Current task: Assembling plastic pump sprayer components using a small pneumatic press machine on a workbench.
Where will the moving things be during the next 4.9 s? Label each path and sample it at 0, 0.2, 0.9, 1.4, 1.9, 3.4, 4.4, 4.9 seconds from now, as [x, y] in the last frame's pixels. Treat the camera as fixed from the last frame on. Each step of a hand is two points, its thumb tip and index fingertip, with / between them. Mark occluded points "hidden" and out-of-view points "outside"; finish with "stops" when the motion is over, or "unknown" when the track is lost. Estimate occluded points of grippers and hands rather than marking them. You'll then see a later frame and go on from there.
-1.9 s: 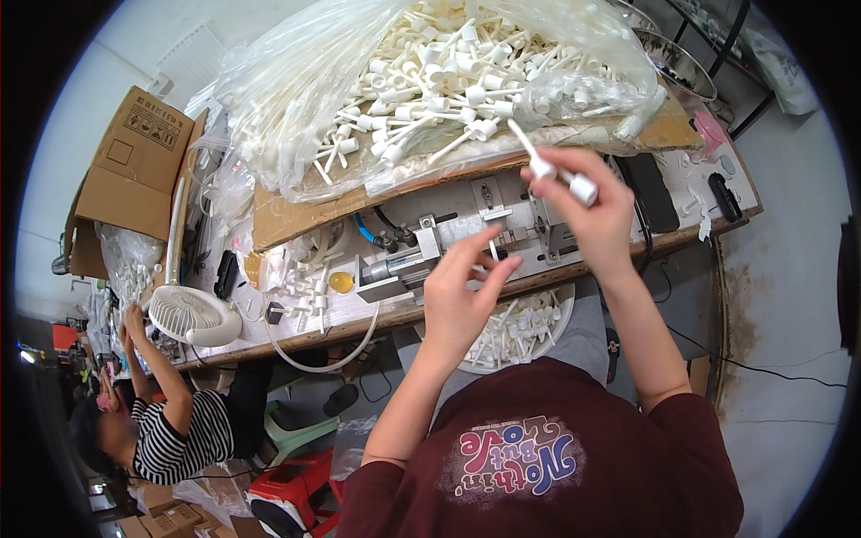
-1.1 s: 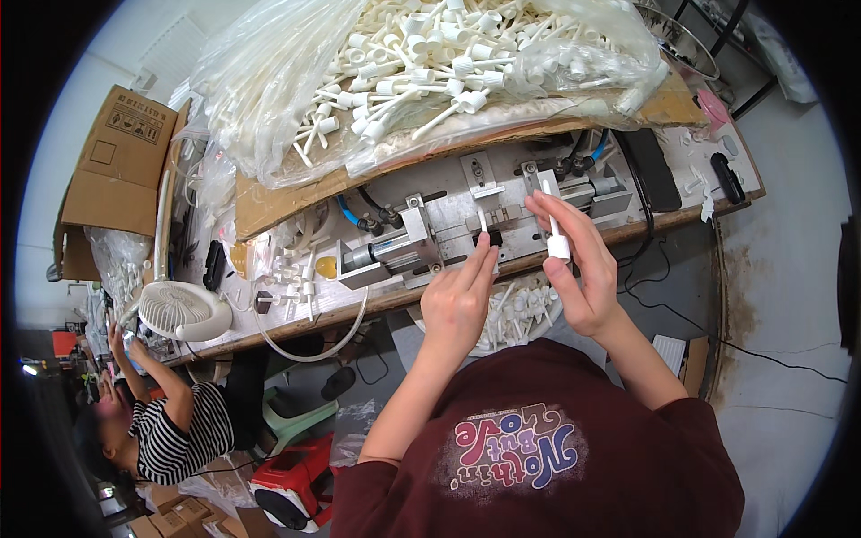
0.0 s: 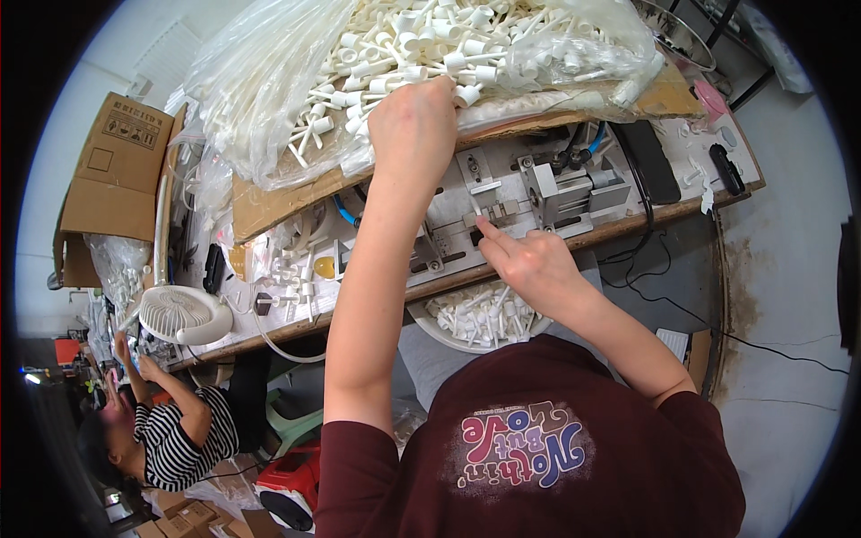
white plastic pump nozzle: hidden [432, 103] [477, 225] [479, 217] hidden hidden hidden hidden
white plastic pump nozzle: hidden hidden [450, 102] [495, 181] [478, 209] hidden hidden hidden
white plastic pump nozzle: hidden hidden hidden hidden hidden [489, 126] [478, 211] hidden
white plastic pump nozzle: hidden hidden hidden hidden hidden hidden [371, 130] [430, 217]
left hand: [445, 107]/[441, 93] [417, 112]/[419, 96] [488, 273]/[487, 252] [494, 260]/[487, 240] [471, 112]/[468, 93] [491, 264]/[492, 242] [378, 135]/[370, 117] [442, 225]/[434, 197]
right hand: [506, 260]/[497, 250] [494, 262]/[494, 247] [461, 111]/[456, 92] [506, 216]/[507, 183] [507, 262]/[502, 252] [488, 153]/[492, 124] [492, 260]/[495, 244] [438, 94]/[442, 75]

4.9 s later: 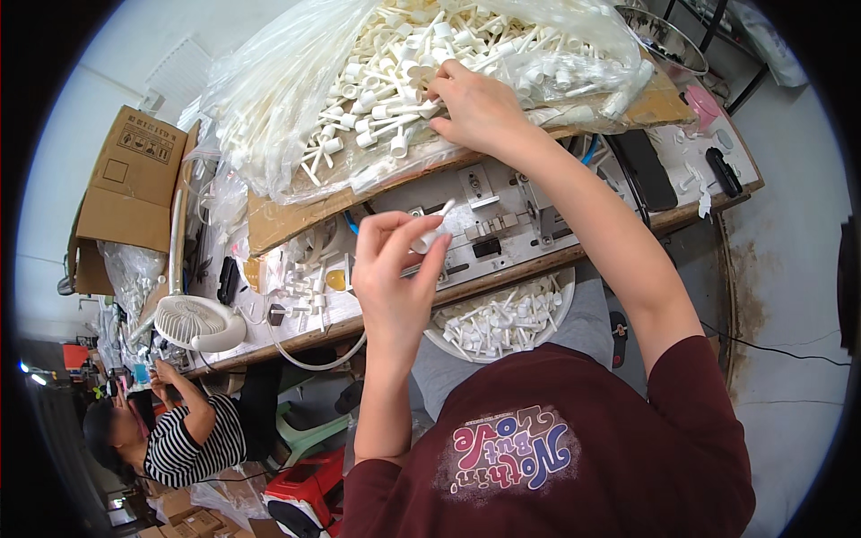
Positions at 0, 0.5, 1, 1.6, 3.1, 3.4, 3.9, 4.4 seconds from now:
white plastic pump nozzle: [430, 231] [484, 230] [478, 228] [487, 251] hidden hidden hidden hidden
white plastic pump nozzle: hidden [480, 119] [527, 187] [514, 245] hidden hidden hidden hidden
white plastic pump nozzle: hidden hidden hidden hidden [479, 231] [484, 251] hidden hidden
white plastic pump nozzle: hidden hidden hidden hidden [463, 128] [500, 211] [477, 226] [484, 247]
left hand: [442, 238]/[433, 214] [494, 282]/[493, 261] [490, 270]/[488, 253] [442, 209]/[428, 191] [492, 275]/[490, 256] [461, 249]/[453, 228] [385, 138]/[396, 118] [380, 135]/[369, 124]
right hand: [436, 117]/[439, 99] [473, 133]/[472, 110] [519, 218]/[534, 177] [533, 273]/[525, 254] [459, 145]/[458, 128] [517, 236]/[510, 216] [500, 272]/[496, 264] [495, 272]/[492, 254]

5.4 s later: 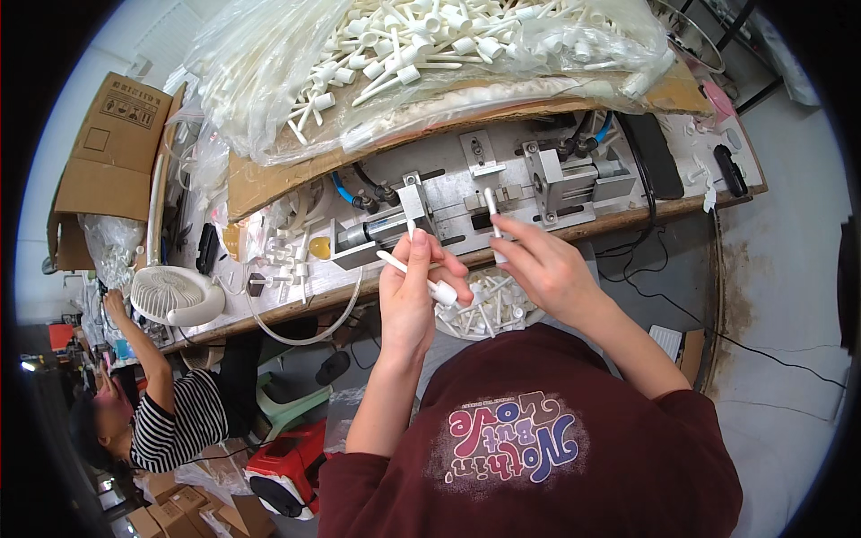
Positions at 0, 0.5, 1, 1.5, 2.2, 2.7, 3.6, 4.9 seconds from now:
white plastic pump nozzle: [494, 215] [480, 197] [490, 225] hidden hidden hidden hidden hidden
white plastic pump nozzle: [433, 286] [443, 268] [478, 253] [477, 195] hidden hidden hidden hidden
white plastic pump nozzle: [412, 233] [435, 288] [463, 297] [457, 269] [476, 198] [479, 194] hidden hidden
white plastic pump nozzle: hidden hidden hidden hidden hidden [467, 43] [511, 266] [482, 205]
white plastic pump nozzle: hidden hidden hidden hidden hidden hidden [576, 161] [531, 249]
white plastic pump nozzle: hidden hidden hidden hidden hidden hidden [573, 188] [555, 210]
left hand: [411, 232]/[439, 251] [429, 249]/[454, 242] [459, 256]/[483, 252] [471, 288]/[454, 228] [491, 252]/[489, 229] [494, 251]/[493, 228] [505, 300]/[506, 260] [529, 281]/[529, 255]
right hand: [506, 264]/[498, 241] [504, 252]/[492, 230] [498, 283]/[485, 259] [499, 254]/[496, 238] [465, 56]/[459, 11] [470, 55]/[476, 47] [557, 158]/[530, 146] [547, 201]/[511, 225]

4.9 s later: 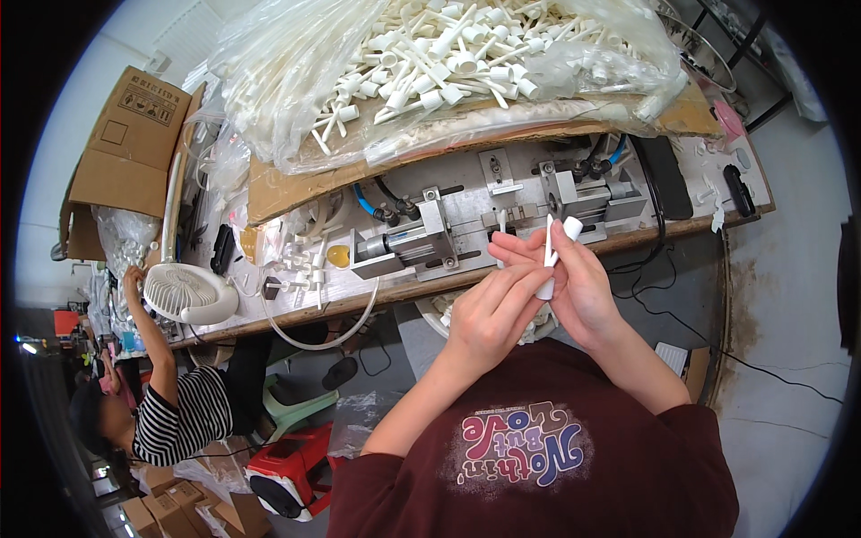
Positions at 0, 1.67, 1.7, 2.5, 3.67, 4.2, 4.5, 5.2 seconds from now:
white plastic pump nozzle: [570, 230] [495, 213] [494, 208] hidden hidden hidden hidden hidden
white plastic pump nozzle: hidden [453, 103] [453, 99] [500, 220] hidden hidden hidden hidden
white plastic pump nozzle: hidden hidden hidden hidden [493, 237] [494, 249] [499, 217] [513, 236]
white plastic pump nozzle: hidden hidden hidden hidden [532, 248] [563, 228] [564, 240] [510, 252]
white plastic pump nozzle: hidden hidden hidden hidden [551, 239] [581, 209] [582, 226] [557, 243]
left hand: [542, 297]/[544, 272] [462, 106]/[446, 90] [465, 107]/[448, 91] [507, 272]/[508, 251] [488, 249]/[490, 215] [501, 277]/[496, 248] [505, 267]/[508, 245] [522, 280]/[516, 254]
right hand: [563, 222]/[528, 243] [511, 263]/[511, 253] [510, 262]/[511, 253] [499, 93]/[497, 75] [545, 261]/[525, 220] [577, 228]/[565, 192] [576, 248]/[567, 210] [551, 257]/[543, 227]

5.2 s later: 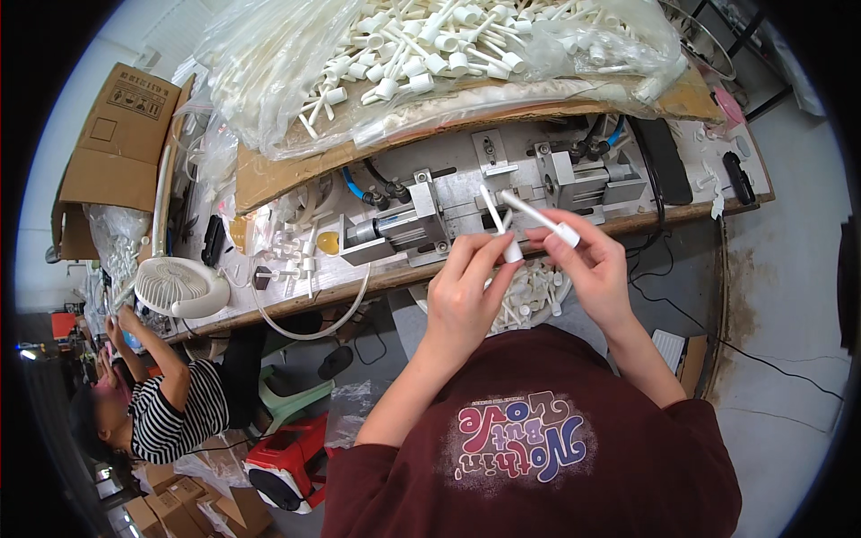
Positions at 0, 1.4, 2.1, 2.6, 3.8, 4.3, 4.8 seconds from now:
white plastic pump nozzle: [553, 226] [492, 198] [495, 207] hidden hidden hidden hidden
white plastic pump nozzle: hidden [385, 86] [489, 231] [489, 197] hidden hidden hidden
white plastic pump nozzle: hidden hidden hidden [433, 85] [490, 193] hidden hidden
white plastic pump nozzle: hidden hidden hidden hidden [413, 82] [488, 223] [490, 190]
left hand: [517, 264]/[511, 238] [397, 89]/[381, 68] [491, 260]/[489, 229] [502, 248]/[500, 226] [428, 94]/[401, 93] [493, 250]/[495, 224] [499, 249]/[501, 228]
right hand: [547, 241]/[539, 209] [512, 251]/[507, 240] [463, 100]/[448, 89] [445, 92]/[442, 77] [507, 248]/[508, 236] [450, 72]/[461, 44] [490, 66]/[480, 45]

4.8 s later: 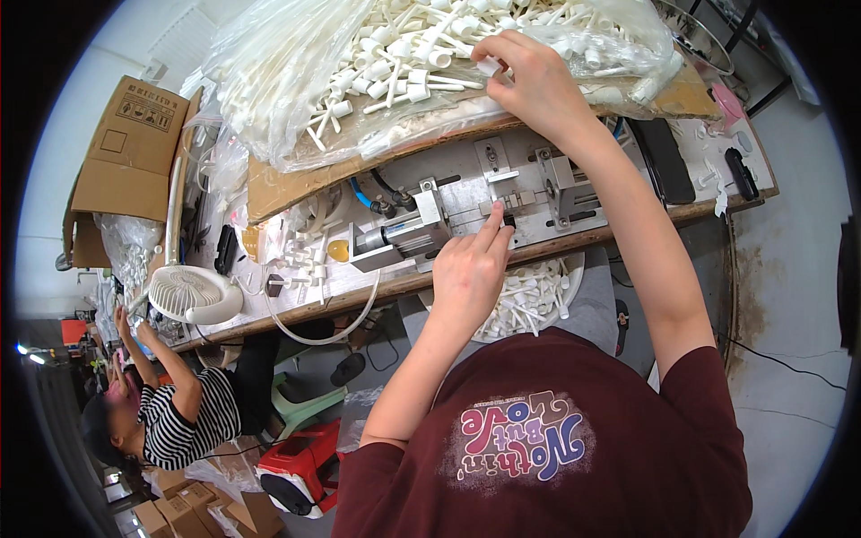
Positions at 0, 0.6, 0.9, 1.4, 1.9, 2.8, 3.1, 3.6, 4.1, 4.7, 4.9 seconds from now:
white plastic pump nozzle: [494, 195] [504, 232] [502, 261] hidden hidden hidden hidden hidden hidden hidden hidden
white plastic pump nozzle: [488, 67] [510, 91] [508, 220] [498, 214] [497, 205] hidden hidden hidden hidden hidden hidden
white plastic pump nozzle: hidden [532, 80] [529, 205] [567, 185] [557, 206] [496, 202] [503, 228] hidden hidden hidden hidden
white plastic pump nozzle: hidden [543, 110] [539, 229] [566, 203] [554, 222] [553, 224] [539, 234] [496, 198] [494, 200] [503, 227] hidden
white plastic pump nozzle: hidden hidden hidden hidden hidden [412, 94] [412, 94] [416, 91] [428, 100] [460, 209] [492, 225]
left hand: [504, 252]/[505, 233] [517, 245]/[509, 212] [508, 231]/[505, 198] [509, 263]/[506, 243] [514, 254]/[510, 228] [509, 252]/[508, 230] [501, 228]/[490, 206] [415, 97]/[401, 81] [446, 103]/[413, 100] [464, 236]/[464, 209] [494, 265]/[498, 241]
right hand: [489, 74]/[478, 55] [535, 93]/[517, 74] [537, 215]/[514, 190] [571, 198]/[560, 171] [558, 220]/[551, 191] [537, 256]/[549, 224] [544, 260]/[545, 236] [521, 250]/[511, 237] [519, 248]/[509, 238] [460, 124]/[453, 97] [432, 81]/[422, 67]

